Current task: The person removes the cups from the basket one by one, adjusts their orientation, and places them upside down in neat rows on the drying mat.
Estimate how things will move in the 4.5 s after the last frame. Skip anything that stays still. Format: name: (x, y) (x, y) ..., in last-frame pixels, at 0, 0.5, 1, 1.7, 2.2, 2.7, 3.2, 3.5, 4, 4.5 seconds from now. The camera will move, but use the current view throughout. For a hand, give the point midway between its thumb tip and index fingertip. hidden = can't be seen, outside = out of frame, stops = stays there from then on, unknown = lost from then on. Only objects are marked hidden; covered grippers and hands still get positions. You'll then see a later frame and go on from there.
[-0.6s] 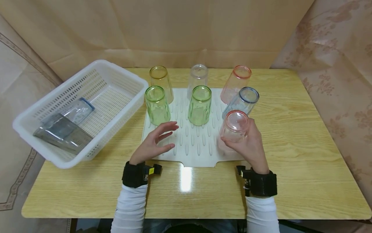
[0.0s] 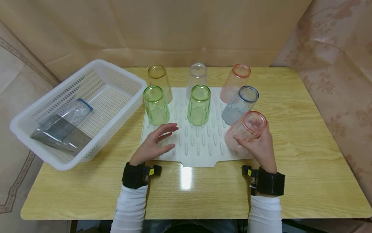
left hand: (176, 136) (176, 136) (173, 133) (164, 129) (153, 127) (124, 116) (67, 112) (57, 115) (59, 118) (62, 118)
right hand: (244, 127) (245, 128) (246, 128) (252, 126) (246, 117) (217, 119) (192, 126) (186, 132) (189, 133) (192, 133)

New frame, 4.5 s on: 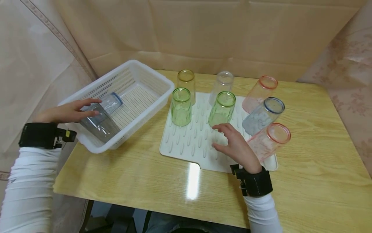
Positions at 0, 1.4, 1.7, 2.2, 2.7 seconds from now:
dark gray translucent cup: (99, 122) (114, 106) (124, 107) (147, 112) (170, 119)
left hand: (100, 108) (107, 95) (120, 100) (144, 108) (167, 116)

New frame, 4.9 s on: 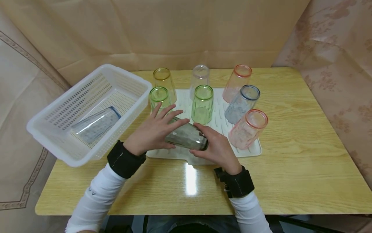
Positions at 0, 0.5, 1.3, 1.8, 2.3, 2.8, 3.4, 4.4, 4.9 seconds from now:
dark gray translucent cup: (182, 134) (184, 135) (185, 134) (188, 134) (188, 134) (197, 131) (207, 128) stops
left hand: (181, 135) (182, 136) (180, 135) (182, 136) (182, 137) (176, 133) (170, 131) stops
right hand: (193, 138) (194, 139) (201, 133) (197, 131) (193, 130) (196, 128) (208, 123) (205, 123) (205, 123)

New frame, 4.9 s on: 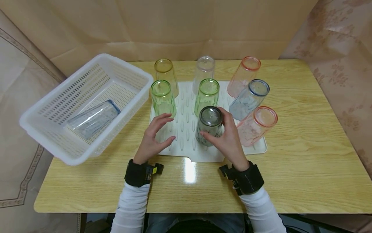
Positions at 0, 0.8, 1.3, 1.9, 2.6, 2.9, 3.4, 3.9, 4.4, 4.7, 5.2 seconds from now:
blue translucent cup: (95, 119) (95, 119) (95, 119) (95, 119) (95, 120) (95, 118) (97, 115) (97, 114) (83, 108) (75, 105) (78, 93)
left hand: (174, 129) (146, 116) (107, 104) (92, 106) (108, 109) (111, 109) (111, 109) (109, 108) (94, 100) (83, 95) (78, 85)
right hand: (210, 120) (217, 117) (207, 119) (187, 125) (189, 129) (189, 134) (178, 146) (180, 149) (184, 149) (187, 149) (190, 151)

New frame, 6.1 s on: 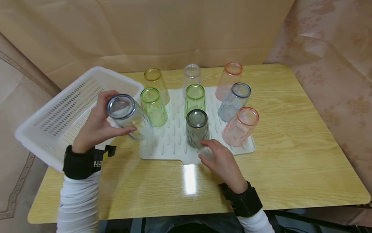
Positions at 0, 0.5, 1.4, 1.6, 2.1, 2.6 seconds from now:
blue translucent cup: (131, 118) (148, 126) (151, 131) stops
left hand: (129, 112) (145, 121) (149, 127) (149, 127) (149, 125) (149, 117)
right hand: (201, 150) (203, 150) (205, 149) (205, 150) (206, 149) (211, 143)

